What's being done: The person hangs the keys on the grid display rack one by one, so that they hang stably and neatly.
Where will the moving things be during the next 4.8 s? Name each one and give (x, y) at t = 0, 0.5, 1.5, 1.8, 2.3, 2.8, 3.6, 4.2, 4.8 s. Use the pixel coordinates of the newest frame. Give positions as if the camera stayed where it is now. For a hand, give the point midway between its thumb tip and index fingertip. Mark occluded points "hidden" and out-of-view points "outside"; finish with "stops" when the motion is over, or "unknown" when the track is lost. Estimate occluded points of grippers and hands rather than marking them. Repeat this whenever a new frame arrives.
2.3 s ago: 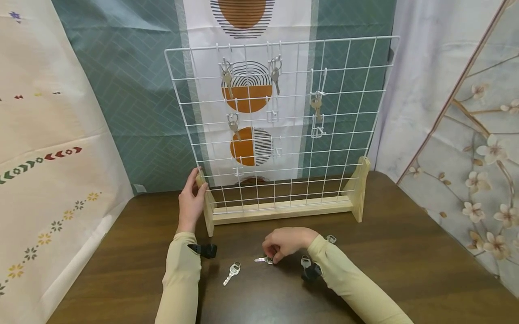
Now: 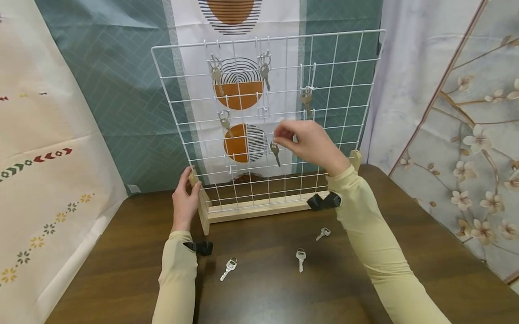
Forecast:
silver key with ring: (276, 152) (267, 117) (262, 120) stops
silver key with ring: (301, 259) (301, 259) (301, 259) (301, 259) (301, 259) (301, 259) (299, 261) (299, 262) (300, 244)
right hand: (274, 140) (266, 106) (263, 109) (268, 118) (272, 172) (284, 224) (296, 253) (297, 254) (297, 235)

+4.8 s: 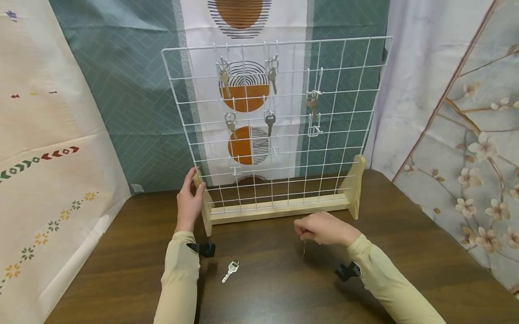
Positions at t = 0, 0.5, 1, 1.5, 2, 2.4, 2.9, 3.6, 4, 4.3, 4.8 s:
silver key with ring: (304, 247) (320, 190) (324, 143) (322, 140) (315, 137) stops
right hand: (301, 238) (318, 180) (322, 131) (320, 129) (320, 131) (321, 146) (317, 195) (321, 228) (325, 234) stops

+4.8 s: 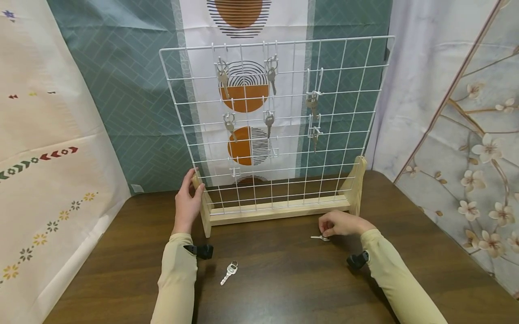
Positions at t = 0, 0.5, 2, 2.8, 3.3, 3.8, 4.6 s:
silver key with ring: (320, 238) (316, 230) (284, 171) (275, 162) (273, 160) stops
right hand: (321, 235) (319, 227) (282, 163) (274, 153) (275, 156) (260, 191) (229, 249)

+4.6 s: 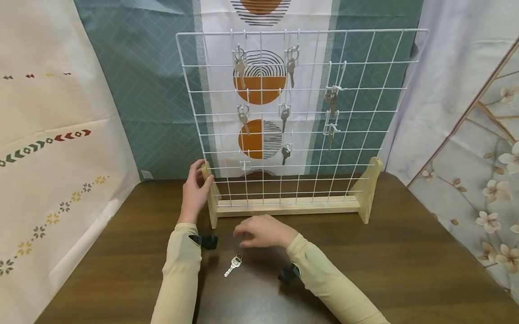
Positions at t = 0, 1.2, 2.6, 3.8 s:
silver key with ring: (234, 265) (236, 265) (248, 179) (241, 177)
right hand: (236, 243) (239, 259) (243, 172) (245, 176)

